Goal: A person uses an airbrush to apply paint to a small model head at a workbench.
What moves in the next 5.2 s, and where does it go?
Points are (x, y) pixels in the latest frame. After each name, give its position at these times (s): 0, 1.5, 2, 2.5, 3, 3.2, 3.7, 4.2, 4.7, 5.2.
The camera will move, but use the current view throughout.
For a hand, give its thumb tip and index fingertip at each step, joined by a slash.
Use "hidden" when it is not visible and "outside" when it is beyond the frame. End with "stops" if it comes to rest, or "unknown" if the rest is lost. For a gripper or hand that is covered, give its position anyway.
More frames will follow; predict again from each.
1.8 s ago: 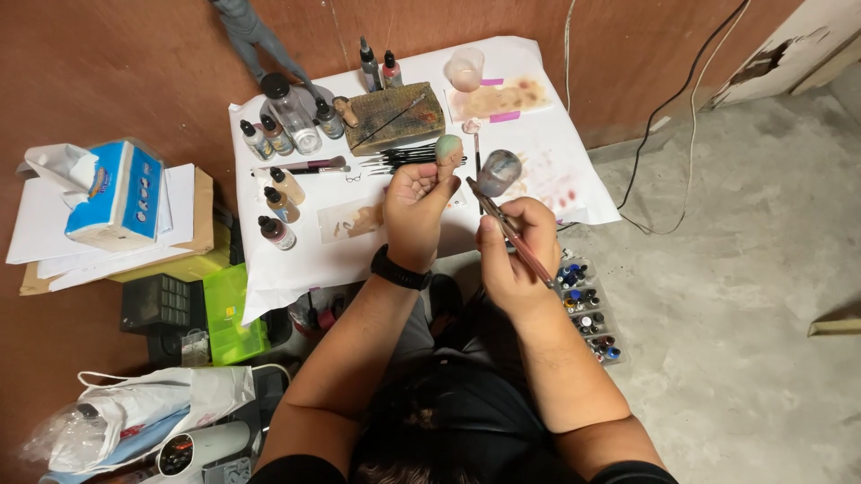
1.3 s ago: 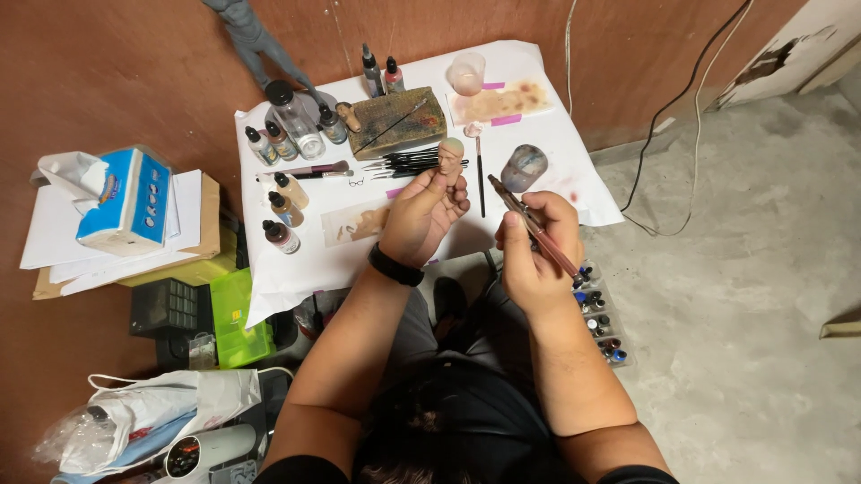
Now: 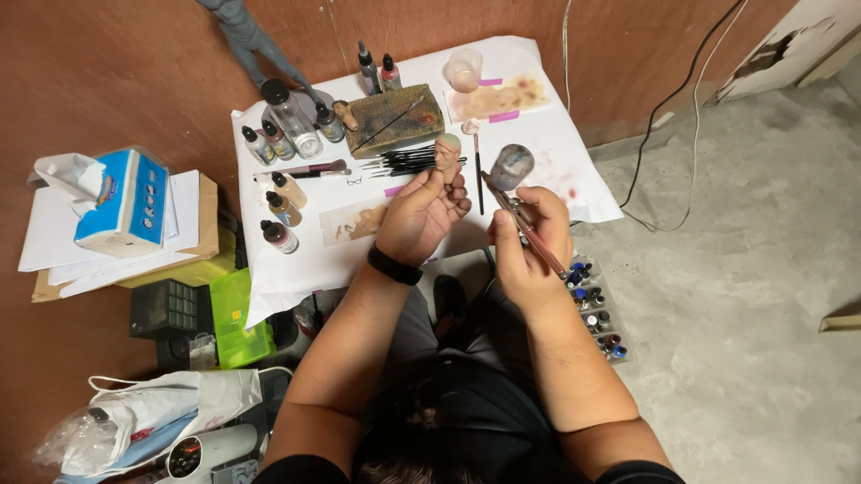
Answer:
small model head with gray-green hair: (447, 155) (482, 207) (476, 211) (474, 204) (403, 92) (401, 94) (400, 101) stops
airbrush with red handle: (521, 223) (519, 208) (509, 209) (504, 203) (546, 211) (562, 209) (569, 209) (558, 221) (579, 222) (622, 250)
left hand: (440, 170)/(457, 167) (478, 219)/(480, 221) (474, 205)/(479, 196) (482, 223)/(478, 186) (414, 109)/(402, 75) (412, 113)/(409, 86) (392, 106)/(402, 103) (394, 114)/(398, 105) (406, 102)/(407, 89) (506, 273)/(486, 279)
right hand: (505, 211)/(522, 193) (473, 239)/(499, 205) (468, 246)/(491, 212) (467, 240)/(488, 205) (505, 239)/(531, 207) (524, 235)/(547, 208) (549, 214)/(549, 206) (547, 222)/(537, 221) (559, 227)/(556, 218) (612, 251)/(606, 247)

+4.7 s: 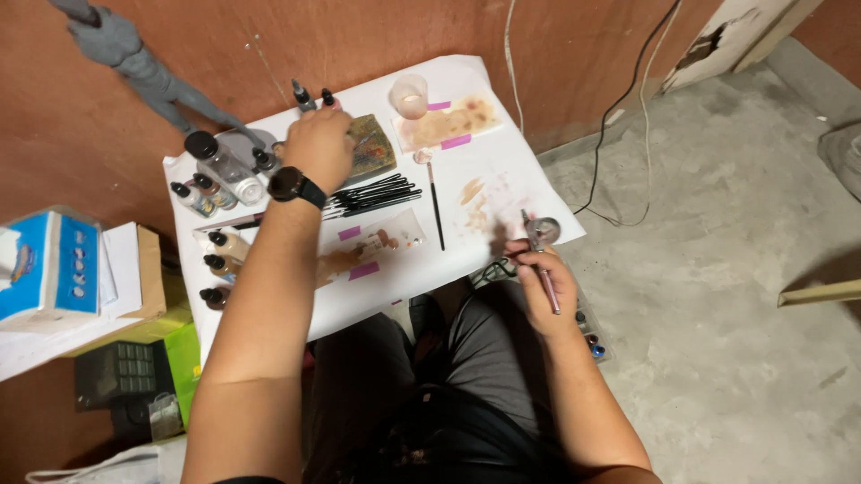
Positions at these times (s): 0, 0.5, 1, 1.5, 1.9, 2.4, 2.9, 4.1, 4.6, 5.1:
airbrush with red handle: (540, 259) (586, 275) (583, 277) (619, 258) (614, 259) (598, 250) (578, 269) (573, 284) (575, 284) (607, 280)
small translucent plastic cup: (409, 97) (409, 97) (409, 97) (409, 97) (419, 85) (469, 134) (553, 201) (588, 210) (581, 216) (540, 246)
left hand: (350, 141)/(349, 126) (471, 322)/(451, 328) (390, 381)/(394, 382) (420, 127)/(408, 87) (427, 102)/(411, 57) (461, 147)/(482, 106) (545, 196)/(571, 171) (601, 209)/(609, 205) (578, 203)/(609, 196) (544, 263)/(542, 212)
right hand: (520, 266)/(516, 257) (577, 276)/(571, 272) (569, 272)/(562, 264) (613, 257)/(605, 252) (603, 262)/(593, 257) (585, 249)/(576, 246) (565, 264)/(556, 258) (560, 265)/(553, 259) (563, 270)/(553, 264) (602, 278)/(585, 279)

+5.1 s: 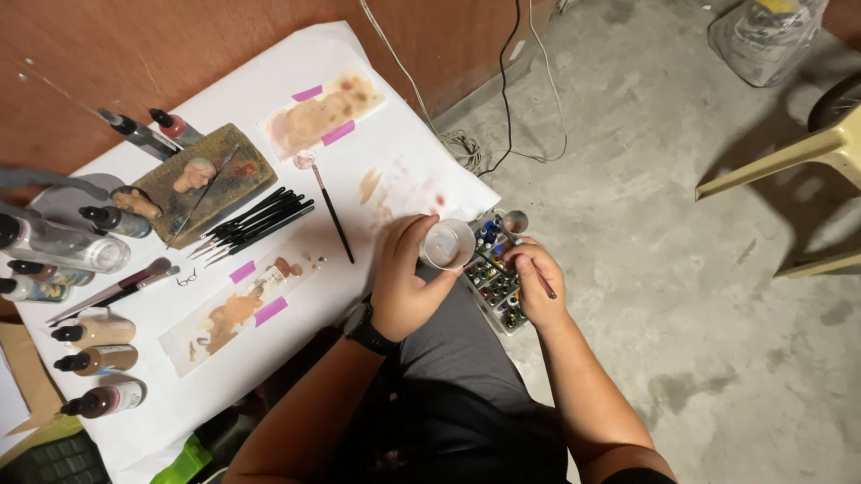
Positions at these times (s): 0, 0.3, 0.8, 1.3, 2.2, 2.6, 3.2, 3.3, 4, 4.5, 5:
airbrush with red handle: (526, 255) (527, 260) (533, 267) (538, 267) (532, 280) (506, 248) (473, 233) (467, 235) (467, 236) (472, 235) (492, 239)
small translucent plastic cup: (447, 245) (444, 254) (439, 254) (436, 256) (439, 259) (445, 254) (427, 245) (424, 241) (410, 249) (416, 245) (415, 252)
left hand: (454, 264)/(434, 214) (453, 273)/(431, 225) (449, 272)/(426, 225) (447, 273)/(425, 227) (448, 274)/(427, 230) (457, 275)/(435, 228) (441, 263)/(415, 209) (438, 263)/(410, 208) (424, 259)/(398, 216) (427, 258)/(400, 217) (432, 268)/(402, 224)
right hand: (521, 255)/(505, 259) (523, 259)/(504, 262) (526, 264)/(507, 271) (535, 264)/(511, 272) (522, 282)/(508, 284) (487, 262)/(492, 259) (466, 235)/(470, 241) (462, 238)/(466, 244) (455, 245)/(467, 247) (464, 241)/(469, 248) (474, 238)/(471, 241)

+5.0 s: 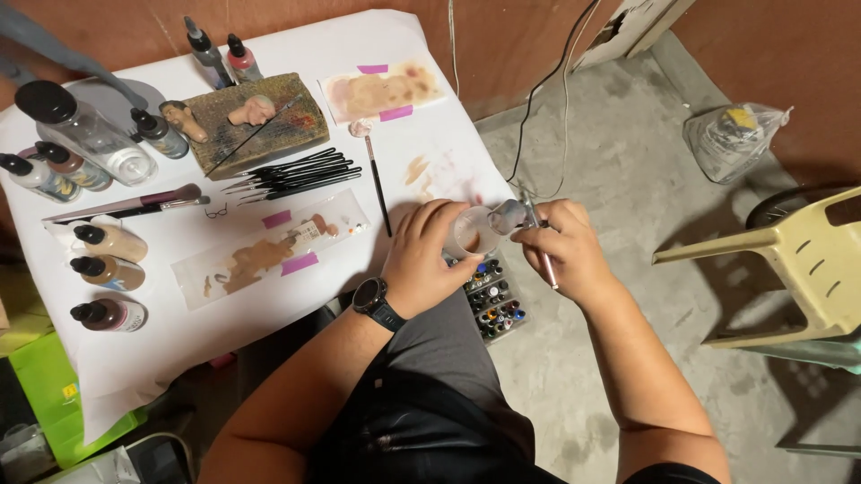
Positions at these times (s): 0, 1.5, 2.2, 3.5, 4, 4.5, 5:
airbrush with red handle: (538, 239) (530, 69) (446, 73) (446, 84) (423, 67) stops
small translucent plastic cup: (471, 234) (364, 71) (348, 83) stops
left hand: (476, 254)/(467, 205) (364, 84)/(351, 49) (381, 368)/(388, 343) (373, 364)/(378, 343) (441, 107)/(459, 107) (486, 97)/(472, 88) (481, 86)/(467, 89)
right hand: (521, 235)/(517, 237) (513, 65)/(516, 50) (439, 74)/(439, 71) (434, 82)/(436, 77) (404, 82)/(396, 69) (433, 86)/(427, 73) (517, 142)/(514, 132)

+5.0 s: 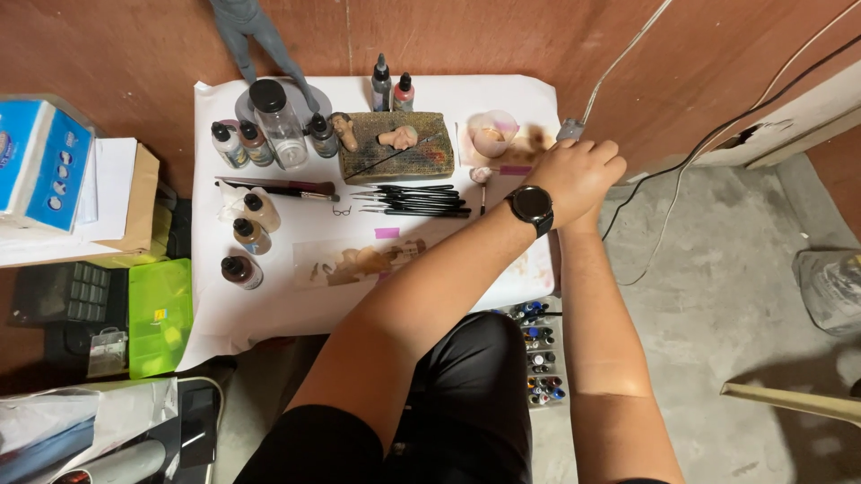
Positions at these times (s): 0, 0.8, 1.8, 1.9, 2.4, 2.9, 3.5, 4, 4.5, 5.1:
airbrush with red handle: (568, 136) (565, 139) (579, 165) (581, 166) (589, 165) (606, 155) (602, 139) (597, 136) (585, 135) (573, 153)
left hand: (618, 171)/(605, 171) (620, 175)/(604, 176) (367, 370)/(359, 335) (370, 366)/(361, 329) (369, 338)/(359, 310) (370, 338)/(362, 311) (370, 336)/(362, 311) (369, 335)/(361, 313) (370, 334)/(362, 314) (369, 335)/(355, 298)
right hand: (636, 231)/(636, 221) (568, 147)/(569, 137) (569, 160)/(574, 157) (569, 160)/(573, 151) (579, 160)/(586, 157) (598, 154)/(599, 152) (592, 138)/(594, 131) (587, 134)/(592, 131) (575, 133)/(579, 132) (561, 151)/(565, 152)

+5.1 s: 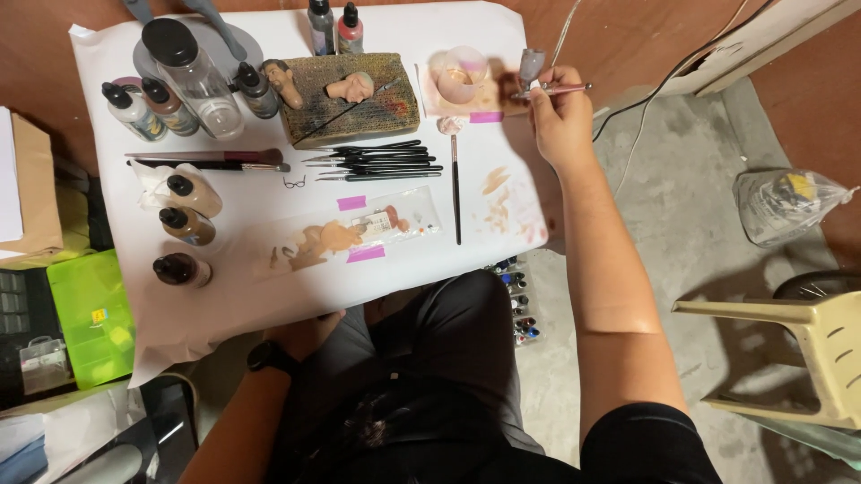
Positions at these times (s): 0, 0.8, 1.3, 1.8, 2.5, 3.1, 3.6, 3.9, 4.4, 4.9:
airbrush with red handle: (550, 90) (572, 100) (552, 81) (550, 77) (573, 137) (585, 223) (590, 90) (572, 76) (563, 80) (582, 87)
left hand: (344, 307)/(323, 270) (345, 308)/(319, 268) (345, 309)/(319, 270) (344, 308)/(321, 271) (350, 301)/(318, 305) (345, 310)/(313, 264) (344, 312)/(317, 278) (344, 310)/(316, 280) (344, 309)/(318, 288) (344, 310)/(317, 280)
right hand: (537, 88)/(542, 89) (560, 98)/(560, 94) (539, 77)/(545, 79) (538, 71)/(544, 73) (560, 135)/(557, 122) (574, 222)/(563, 212) (582, 91)/(582, 81) (562, 76)/(566, 76) (553, 80)/(557, 80) (572, 84)/(577, 84)

